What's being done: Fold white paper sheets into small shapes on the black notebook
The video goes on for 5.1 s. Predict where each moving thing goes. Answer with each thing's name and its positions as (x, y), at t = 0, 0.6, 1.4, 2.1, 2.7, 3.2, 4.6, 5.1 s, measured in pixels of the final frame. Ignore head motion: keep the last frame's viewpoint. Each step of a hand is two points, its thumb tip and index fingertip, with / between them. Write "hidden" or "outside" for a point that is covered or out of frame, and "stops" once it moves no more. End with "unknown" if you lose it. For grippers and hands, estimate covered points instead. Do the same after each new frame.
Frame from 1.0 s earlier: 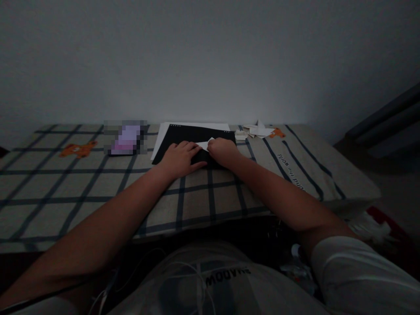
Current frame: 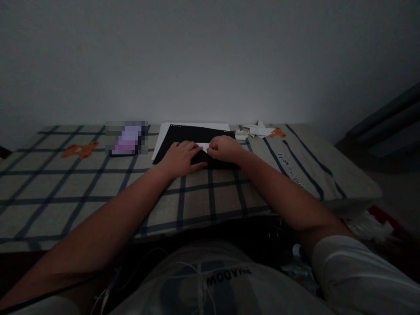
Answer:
white folded paper: (205, 147) (208, 151) (209, 151) (207, 155) (208, 157) (208, 157) (203, 156) (198, 160)
left hand: (206, 163)/(203, 149) (203, 160)/(202, 149) (204, 161)/(204, 149) (202, 163)/(203, 150) (202, 165)/(203, 150) (202, 166)/(202, 150) (199, 144)/(197, 136) (202, 151)/(195, 156)
right hand: (209, 149)/(212, 153) (210, 149)/(207, 148) (210, 150)/(210, 150) (209, 151)/(211, 152) (204, 149)/(203, 150) (203, 147)/(197, 143) (204, 146)/(204, 145) (200, 149)/(201, 149)

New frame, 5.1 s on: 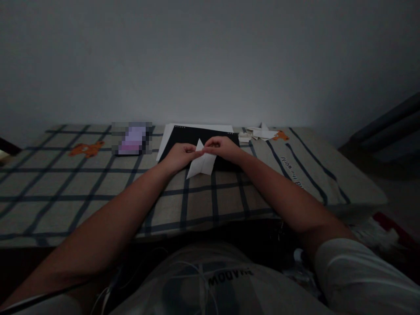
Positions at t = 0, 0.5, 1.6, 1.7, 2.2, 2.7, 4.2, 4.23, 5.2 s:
white folded paper: (201, 161) (201, 162) (200, 163) (200, 168) (201, 161) (201, 162) (201, 150) (201, 150) (202, 154)
left hand: (205, 153)/(198, 158) (206, 156)/(200, 161) (206, 159)/(202, 163) (206, 162)/(202, 165) (205, 155)/(200, 158) (204, 151)/(201, 155) (197, 150)/(195, 154) (197, 150)/(195, 155) (199, 158)/(200, 156)
right hand: (203, 150)/(204, 150) (203, 151)/(206, 154) (205, 153)/(208, 155) (206, 150)/(209, 152) (206, 153)/(207, 156) (204, 152)/(210, 156) (206, 146)/(204, 146) (204, 149)/(202, 149) (202, 161)/(199, 153)

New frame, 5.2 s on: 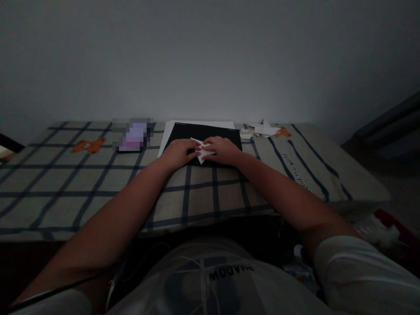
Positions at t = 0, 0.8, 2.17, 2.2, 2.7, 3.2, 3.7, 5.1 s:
right hand: (203, 158)/(200, 150) (207, 153)/(201, 151) (199, 159)/(203, 156) (199, 160)/(202, 156) (201, 159)/(203, 153) (207, 156)/(204, 155) (209, 154)/(207, 154) (212, 148)/(208, 147)

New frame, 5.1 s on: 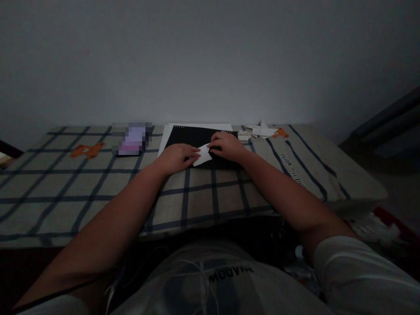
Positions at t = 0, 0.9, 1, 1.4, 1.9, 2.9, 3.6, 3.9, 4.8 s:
white folded paper: (203, 154) (197, 157) (198, 157) (198, 156) (197, 157) (191, 153) (198, 155) (204, 158) (203, 148)
left hand: (198, 158)/(201, 158) (200, 152)/(200, 153) (201, 152)/(200, 152) (201, 149)/(201, 152) (198, 147)/(198, 148) (197, 143)/(199, 143) (202, 146)/(201, 148) (203, 151)/(204, 153) (198, 144)/(198, 146)
right hand: (211, 150)/(207, 149) (206, 151)/(204, 153) (205, 150)/(204, 153) (205, 148)/(203, 151) (206, 146)/(204, 148) (204, 142)/(202, 145) (207, 145)/(200, 142) (207, 148)/(201, 147) (210, 138)/(201, 135)

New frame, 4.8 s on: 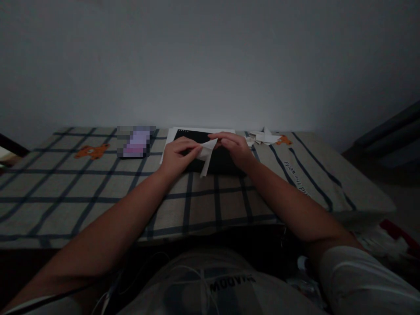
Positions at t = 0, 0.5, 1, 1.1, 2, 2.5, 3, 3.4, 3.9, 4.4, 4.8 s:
white folded paper: (207, 153) (204, 163) (204, 164) (204, 164) (201, 170) (203, 154) (203, 153) (206, 157) stops
left hand: (202, 148)/(202, 151) (205, 153)/(203, 154) (205, 153)/(204, 154) (205, 152)/(204, 153) (205, 156)/(201, 157) (204, 158)/(202, 158) (202, 159)/(201, 159) (205, 164)/(205, 164) (205, 164)/(207, 156) (202, 169)/(206, 167) (202, 172)/(208, 170)
right hand: (215, 143)/(205, 140) (210, 152)/(208, 154) (208, 152)/(208, 154) (208, 152)/(208, 153) (207, 156)/(207, 158) (215, 155)/(215, 157) (212, 166)/(215, 166) (209, 162)/(203, 158) (209, 163)/(204, 154) (215, 159)/(206, 157) (210, 163)/(206, 159)

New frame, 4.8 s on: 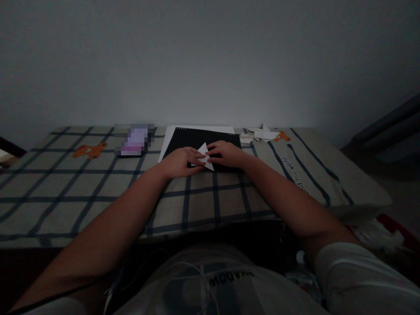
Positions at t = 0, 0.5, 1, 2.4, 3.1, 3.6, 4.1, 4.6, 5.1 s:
white folded paper: (205, 157) (205, 157) (205, 156) (196, 140) (208, 147) (209, 154) (202, 149) stops
left hand: (201, 169)/(207, 168) (201, 165)/(203, 166) (202, 167)/(205, 167) (184, 138)/(185, 138) (187, 139)/(185, 135) (203, 157)/(205, 152) (199, 147)/(197, 151) (196, 147)/(195, 148) (196, 153)/(197, 146)
right hand: (209, 160)/(204, 157) (211, 171)/(204, 157) (209, 166)/(205, 157) (216, 135)/(213, 136) (215, 138)/(216, 138) (213, 147)/(209, 134) (206, 149)/(202, 135) (210, 152)/(206, 150) (211, 152)/(211, 154)

